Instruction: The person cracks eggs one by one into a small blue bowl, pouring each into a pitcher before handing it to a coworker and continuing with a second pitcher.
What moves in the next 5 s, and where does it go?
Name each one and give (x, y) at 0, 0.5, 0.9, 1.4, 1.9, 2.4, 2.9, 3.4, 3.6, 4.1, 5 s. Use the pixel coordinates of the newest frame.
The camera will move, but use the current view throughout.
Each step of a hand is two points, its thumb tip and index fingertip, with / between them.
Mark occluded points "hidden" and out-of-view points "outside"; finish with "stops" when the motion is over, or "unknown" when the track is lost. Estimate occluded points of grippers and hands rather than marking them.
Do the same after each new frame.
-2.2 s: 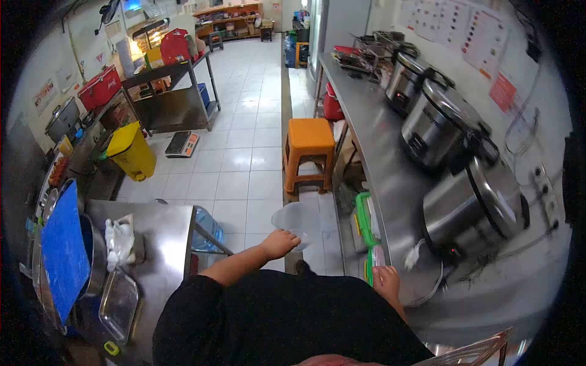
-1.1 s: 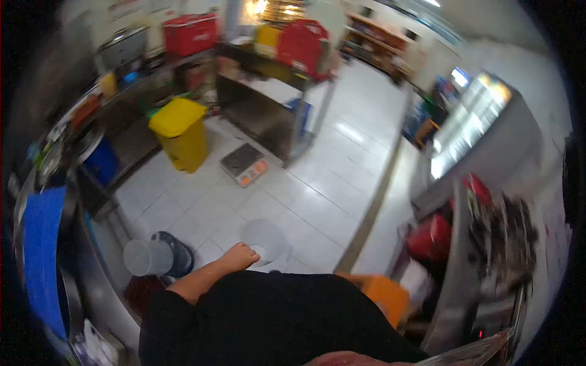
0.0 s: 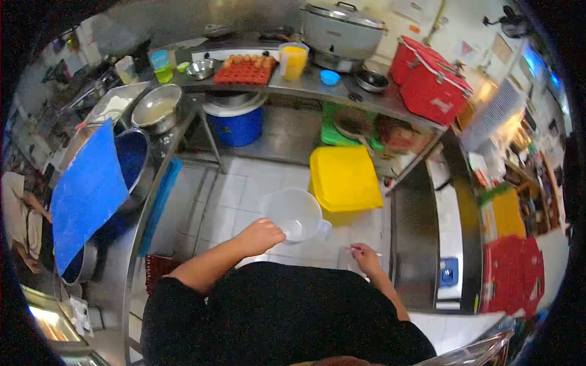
clear plastic pitcher: (293, 216) (222, 95) (228, 50) (240, 43) (256, 39) (273, 38) (287, 53) (291, 58) stops
pitcher full of yellow eggs: (293, 61) (293, 61) (293, 61) (294, 58) (301, 63) (315, 68) (328, 68) (328, 68) (328, 68) (328, 68) (337, 67)
small blue bowl: (330, 78) (330, 78) (330, 78) (330, 78) (330, 78) (330, 78) hidden hidden hidden (350, 71) (353, 82)
left hand: (276, 242)/(278, 240) (221, 109)/(221, 105) (227, 58)/(227, 56) (239, 49)/(241, 45) (251, 43)/(253, 38) (266, 41)/(268, 37) (276, 50)/(278, 48) (275, 51)/(277, 50) (275, 49)/(279, 47) (305, 67)/(306, 60) (330, 82)/(328, 74)
right hand: (353, 249)/(354, 245) (286, 98)/(287, 98) (289, 70)/(293, 70) (283, 56)/(283, 58) (302, 63)/(305, 65) (319, 70)/(322, 72) (334, 72)/(339, 77) (352, 76)/(353, 77) (348, 77)/(348, 74) (350, 78)/(352, 78) (355, 92)/(358, 89)

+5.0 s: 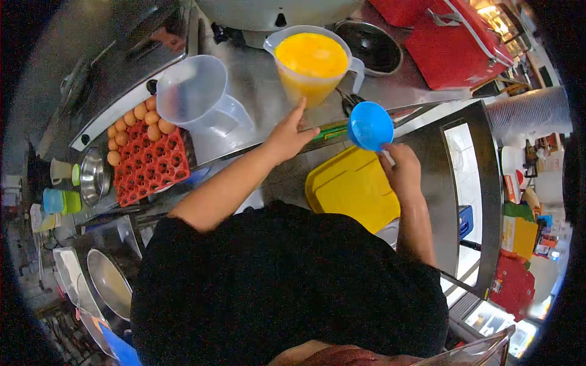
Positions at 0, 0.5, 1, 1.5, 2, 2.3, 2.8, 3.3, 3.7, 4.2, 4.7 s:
small blue bowl: (371, 126) (274, 122) (264, 109) (264, 109) (264, 109) (264, 109) (264, 109) (272, 107) (264, 102) stops
brown egg: (167, 125) (167, 125) (167, 125) (167, 126) (147, 126) (233, 167) (331, 148) (337, 123) (342, 120) (344, 120) (282, 110)
left hand: (317, 133)/(301, 99) (185, 172)/(183, 153) (153, 137)/(142, 122) (160, 136)/(155, 116) (145, 137)/(138, 120) (226, 183)/(220, 154) (285, 147)/(271, 125) (282, 137)/(277, 122) (274, 154)/(275, 130) (251, 145)/(224, 112) (265, 114)/(260, 88)
right hand: (381, 156)/(385, 146) (294, 145)/(293, 136) (277, 133)/(282, 114) (278, 175)/(283, 166) (295, 197)/(300, 190) (239, 202)/(245, 163) (325, 156)/(335, 142) (330, 128)/(345, 117) (332, 123)/(348, 111) (349, 118)/(343, 114) (288, 92)/(276, 103)

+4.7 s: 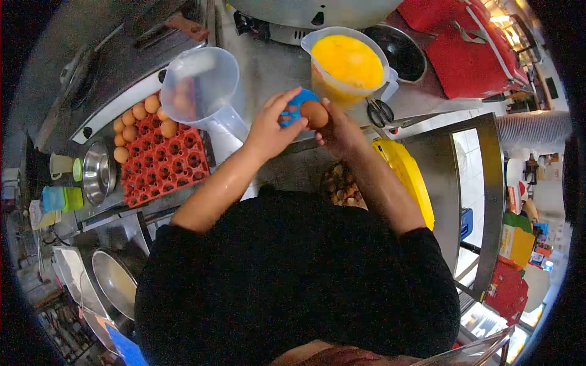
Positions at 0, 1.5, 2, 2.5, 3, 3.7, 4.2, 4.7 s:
small blue bowl: (299, 105) (299, 105) (299, 105) (299, 105) (299, 105) (299, 105) (294, 109) (279, 98)
brown egg: (314, 114) (298, 105) (298, 104) (299, 98) (327, 110) hidden hidden hidden
brown egg: (168, 128) (168, 128) (168, 128) (168, 128) (168, 128) (168, 128) (168, 125) (152, 125)
left hand: (302, 121)/(298, 92) (297, 114)/(294, 95) (294, 112)/(293, 94) (290, 106)/(290, 87) (316, 116)/(311, 88) (131, 131)/(120, 124) (177, 129)/(160, 126) (157, 124)/(146, 126)
right hand: (327, 99)/(310, 108) (298, 114)/(301, 97) (302, 115)/(303, 93) (306, 109)/(302, 90) (330, 120)/(329, 99) (371, 202)/(374, 197) (311, 116)/(314, 114) (314, 102)/(312, 107)

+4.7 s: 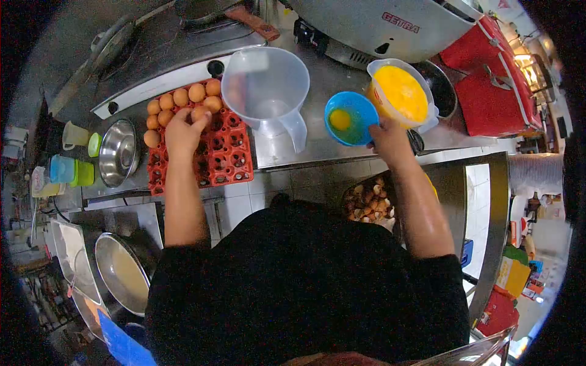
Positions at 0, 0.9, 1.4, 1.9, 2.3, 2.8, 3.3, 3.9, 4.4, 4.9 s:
small blue bowl: (352, 118) (256, 65) (342, 75) (341, 133) (345, 136) stops
brown egg: (200, 114) (178, 132) (202, 139) (327, 178) (373, 169) (398, 155) (395, 152) (364, 129) (347, 124) (345, 129)
left hand: (209, 114)/(193, 113) (177, 128)/(176, 120) (197, 142)/(202, 122) (324, 180)/(335, 165) (376, 168)/(372, 161) (359, 176)/(362, 160) (349, 165)/(352, 150) (362, 143)/(361, 118) (348, 133)/(346, 117) (346, 138)/(340, 123)
right hand: (373, 126)/(369, 130) (281, 67)/(263, 46) (362, 92)/(362, 75) (355, 139)/(363, 127) (370, 181)/(383, 157) (390, 160)/(405, 148) (391, 156)/(402, 149) (377, 118)/(359, 129) (355, 130)/(349, 121) (349, 141)/(346, 126)

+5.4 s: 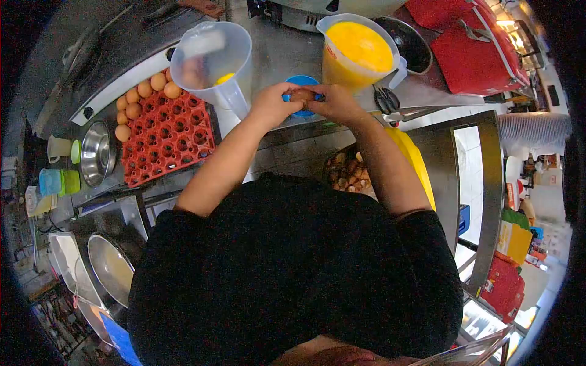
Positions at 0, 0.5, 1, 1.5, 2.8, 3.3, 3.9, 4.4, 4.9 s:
small blue bowl: (301, 92) (301, 92) (301, 92) (301, 92) (301, 92) (301, 92) (301, 92) (302, 94) (293, 73)
brown egg: (301, 95) (301, 94) (300, 94) (300, 94) (304, 82) (333, 92) hidden hidden hidden
left hand: (301, 106)/(296, 89) (303, 104)/(300, 86) (302, 103)/(300, 85) (302, 106)/(299, 86) (300, 84)/(295, 69) (345, 92)/(331, 75) (126, 95)/(122, 85) (127, 133)/(115, 137) (125, 129)/(112, 134)
right hand: (306, 106)/(303, 93) (304, 104)/(300, 90) (304, 105)/(302, 90) (302, 106)/(303, 88) (312, 85)/(313, 72) (342, 79)/(327, 79) (380, 149)/(383, 144) (319, 98)/(323, 93) (324, 70)/(325, 69)

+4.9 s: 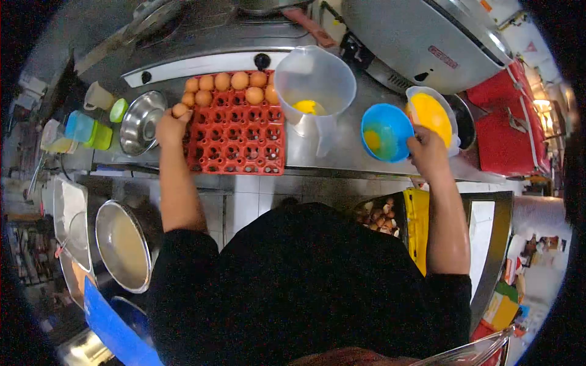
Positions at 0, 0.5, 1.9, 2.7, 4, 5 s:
small blue bowl: (387, 133) (328, 64) (376, 150) stops
brown egg: (180, 111) (176, 109) (377, 178) (419, 180) (378, 135) (388, 135)
left hand: (192, 112)/(174, 111) (187, 108)/(172, 104) (379, 190)/(385, 165) (379, 181)/(382, 166) (380, 145)/(377, 126) (388, 144)/(388, 126)
right hand: (410, 139)/(409, 136) (354, 63)/(351, 41) (397, 163)/(405, 152) (412, 187)/(428, 178) (389, 135)/(381, 137) (391, 152)/(396, 132)

